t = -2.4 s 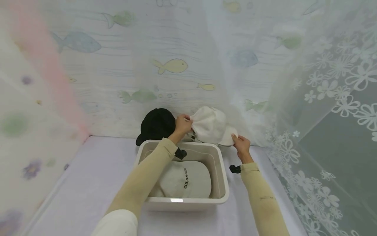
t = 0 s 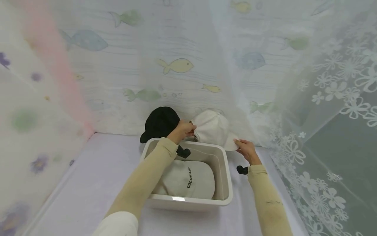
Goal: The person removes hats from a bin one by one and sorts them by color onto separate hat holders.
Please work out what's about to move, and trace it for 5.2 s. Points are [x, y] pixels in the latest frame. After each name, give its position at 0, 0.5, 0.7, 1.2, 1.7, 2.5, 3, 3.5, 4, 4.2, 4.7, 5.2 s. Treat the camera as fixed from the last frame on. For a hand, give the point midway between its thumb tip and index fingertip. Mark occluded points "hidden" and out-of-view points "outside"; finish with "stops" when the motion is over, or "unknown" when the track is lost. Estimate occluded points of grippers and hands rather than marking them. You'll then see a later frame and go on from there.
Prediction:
white baseball cap: [186, 179] [186, 179] [186, 179] [186, 179] [186, 179] [183, 181] [183, 181] [184, 180] [183, 179] [181, 178] [173, 175] [171, 157]
left hand: [194, 126] [192, 127] [194, 122] [175, 150] [168, 172] [161, 182] [160, 181] [163, 178] [168, 178] [168, 174] [172, 156] [177, 131]
right hand: [234, 140] [235, 142] [240, 134] [225, 164] [220, 194] stops

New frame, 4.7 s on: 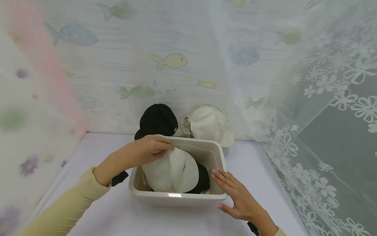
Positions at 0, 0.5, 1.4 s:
white baseball cap: [170, 170] [167, 153] [189, 109]
left hand: [167, 151] [171, 127] [198, 81]

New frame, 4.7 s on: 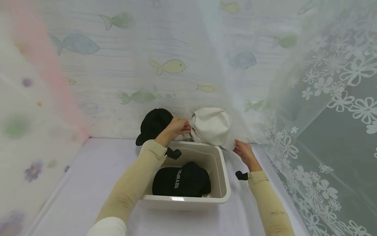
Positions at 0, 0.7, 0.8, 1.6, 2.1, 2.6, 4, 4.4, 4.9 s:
right hand: [233, 140] [234, 139] [233, 140] [233, 132] [233, 131] [234, 131] [233, 133] [233, 131] [230, 133]

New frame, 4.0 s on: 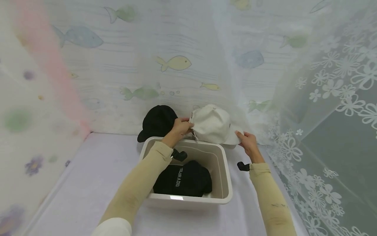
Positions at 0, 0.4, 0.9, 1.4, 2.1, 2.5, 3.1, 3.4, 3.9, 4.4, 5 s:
left hand: [191, 121] [190, 121] [188, 121] [189, 122] [188, 126] [191, 110] [188, 111] [185, 116] [185, 118] [189, 122] [190, 123]
right hand: [236, 132] [235, 130] [233, 132] [233, 134] [233, 133] [233, 134] [234, 133] [233, 134] [231, 136] stops

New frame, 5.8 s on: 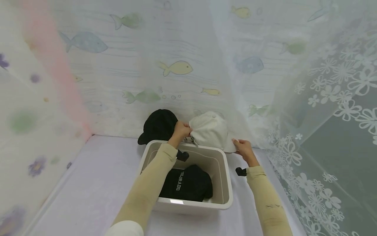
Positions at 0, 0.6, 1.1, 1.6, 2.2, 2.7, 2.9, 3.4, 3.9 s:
left hand: [189, 130] [190, 125] [187, 124] [166, 148] [150, 171] stops
right hand: [232, 140] [236, 138] [230, 134] [207, 155] [197, 176] [201, 177] [201, 178] [194, 183] [188, 173]

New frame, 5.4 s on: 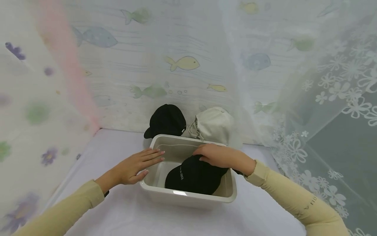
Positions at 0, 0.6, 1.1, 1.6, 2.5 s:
black baseball cap: [196, 175] [203, 161] [208, 146] [210, 147] [187, 99]
right hand: [194, 158] [201, 141] [205, 123] [202, 124] [189, 74]

